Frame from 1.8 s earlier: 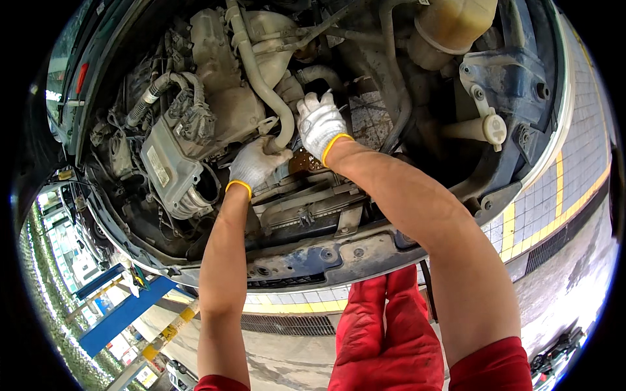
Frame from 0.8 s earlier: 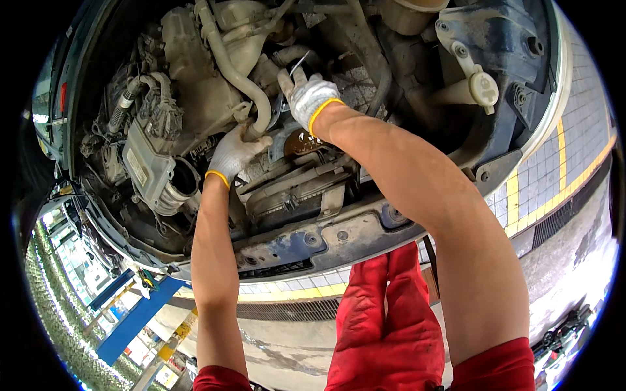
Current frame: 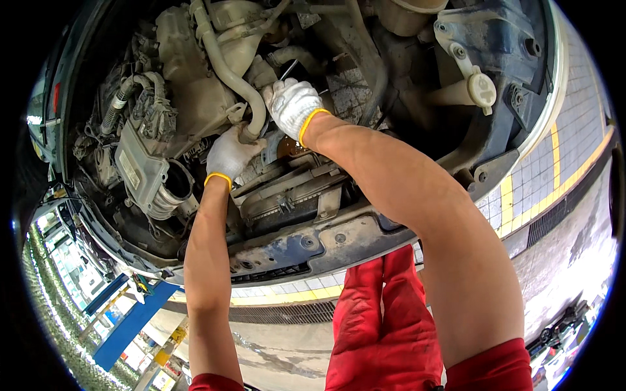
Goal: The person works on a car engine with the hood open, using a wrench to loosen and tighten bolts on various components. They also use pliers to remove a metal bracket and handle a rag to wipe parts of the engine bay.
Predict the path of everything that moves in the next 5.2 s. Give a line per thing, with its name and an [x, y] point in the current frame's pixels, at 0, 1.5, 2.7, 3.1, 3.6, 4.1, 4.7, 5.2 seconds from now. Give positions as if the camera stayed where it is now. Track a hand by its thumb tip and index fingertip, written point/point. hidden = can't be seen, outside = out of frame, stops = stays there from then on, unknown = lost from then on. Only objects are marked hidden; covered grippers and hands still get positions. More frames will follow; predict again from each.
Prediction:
silver metal pliers: [277, 96] [277, 116] stops
left hand: [266, 143]/[244, 127] [267, 144]/[246, 132] [258, 140]/[255, 131] [261, 142]/[257, 135] [262, 142]/[256, 128] stops
right hand: [280, 105]/[275, 92] [288, 97]/[286, 94] [277, 95]/[263, 78] [297, 95]/[280, 75] [290, 96]/[278, 85] [293, 96]/[276, 79] [289, 96]/[285, 88] [291, 97]/[290, 92]

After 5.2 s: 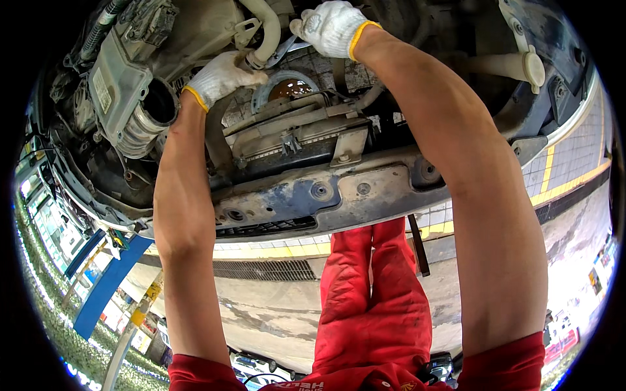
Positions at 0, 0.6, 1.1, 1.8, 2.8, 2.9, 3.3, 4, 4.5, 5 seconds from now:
silver metal pliers: [285, 50] [283, 56] [280, 57] [272, 65] [278, 68] [280, 66] [279, 66] [267, 73] [248, 103] outside
left hand: [267, 80]/[257, 61] [266, 61]/[259, 59] [251, 56]/[251, 61] [236, 60]/[242, 64] [242, 54]/[249, 60] [243, 54]/[250, 60] [241, 54]/[250, 61] [226, 66]/[241, 73] [192, 104]/[209, 108] [99, 181]/[101, 163]
right hand: [310, 30]/[307, 25] [313, 41]/[312, 39] [307, 42]/[310, 40] [300, 48]/[299, 45] [321, 59]/[321, 57] [322, 60]/[320, 57] [312, 54]/[314, 49] [288, 78]/[299, 60] [276, 107]/[281, 90] [295, 15]/[311, 31]

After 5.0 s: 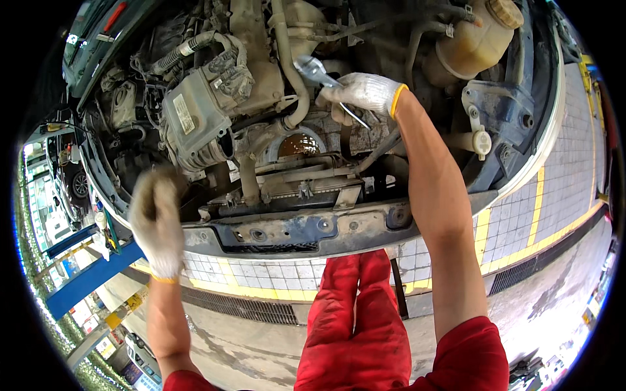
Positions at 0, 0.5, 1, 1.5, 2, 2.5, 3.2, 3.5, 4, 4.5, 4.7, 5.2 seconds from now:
silver metal pliers: [328, 82] [317, 11] [357, 16] [345, 18] [343, 18] [339, 15] [333, 21] [342, 29] [330, 30] [329, 32] [326, 36] [337, 22]
left hand: [168, 179]/[170, 167] [186, 35]/[174, 30] [203, 30]/[193, 28] [199, 33]/[192, 31] [200, 33]/[193, 33] [204, 31]/[194, 38] [199, 35]/[192, 34] [200, 31]/[192, 31] [199, 30]/[191, 32] [194, 32]/[185, 43] stops
right hand: [323, 98]/[331, 109] [352, 19]/[360, 16] [369, 12]/outside [354, 14]/[362, 2] [365, 13]/[361, 4] [359, 12]/[368, 8] [356, 12]/[361, 9] [361, 13]/outside [349, 7]/outside [348, 20]/[354, 15] [346, 26]/[354, 23] [345, 1]/[348, 2]

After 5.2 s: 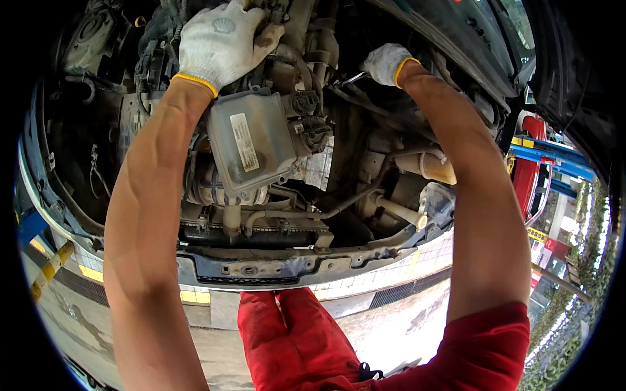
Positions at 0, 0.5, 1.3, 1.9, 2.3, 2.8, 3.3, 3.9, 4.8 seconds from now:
silver metal pliers: [353, 78] [350, 91] [345, 90] [364, 90] [362, 93] [367, 98] hidden hidden [328, 110]
left hand: [275, 27]/[249, 27] [284, 25]/[268, 13] [276, 30]/[252, 28] [282, 29]/[258, 26] [276, 26]/[254, 27] [275, 27]/[254, 26] [273, 29]/[256, 16] [268, 31]/[251, 19] [262, 32]/[252, 18]
right hand: [374, 68]/[373, 67] [376, 99]/[383, 99] [369, 100]/[372, 100] [386, 78]/[386, 76] [386, 85]/[385, 80] [399, 92]/[401, 82] [333, 163]/[315, 145] [328, 98]/[326, 104] [313, 139]/[322, 125]

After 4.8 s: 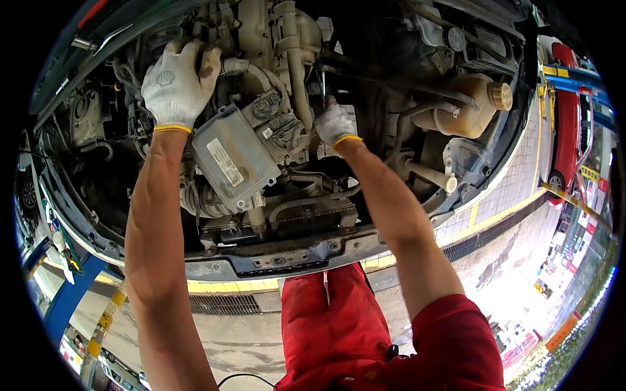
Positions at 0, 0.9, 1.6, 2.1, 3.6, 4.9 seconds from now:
silver metal pliers: [324, 88] [286, 47] [274, 51] [274, 51] hidden hidden
right hand: [322, 120]/[329, 103] [281, 61]/[292, 54] [335, 74]/[336, 75] [330, 79]/[333, 74] [323, 70]/[316, 66] [318, 76]/[326, 70]

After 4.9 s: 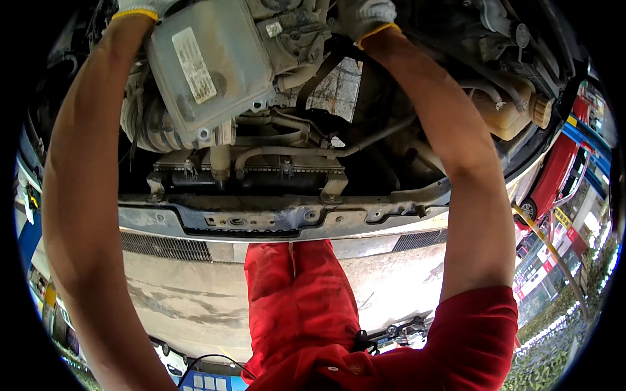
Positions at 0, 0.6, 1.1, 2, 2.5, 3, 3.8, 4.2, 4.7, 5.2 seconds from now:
right hand: [346, 13]/[358, 11] [332, 14]/[346, 6] [338, 15]/outside [347, 10]/outside [352, 3]/outside [352, 11]/outside [356, 9]/[360, 8] [363, 14]/[365, 3] [376, 6]/outside [393, 38]/[395, 34]

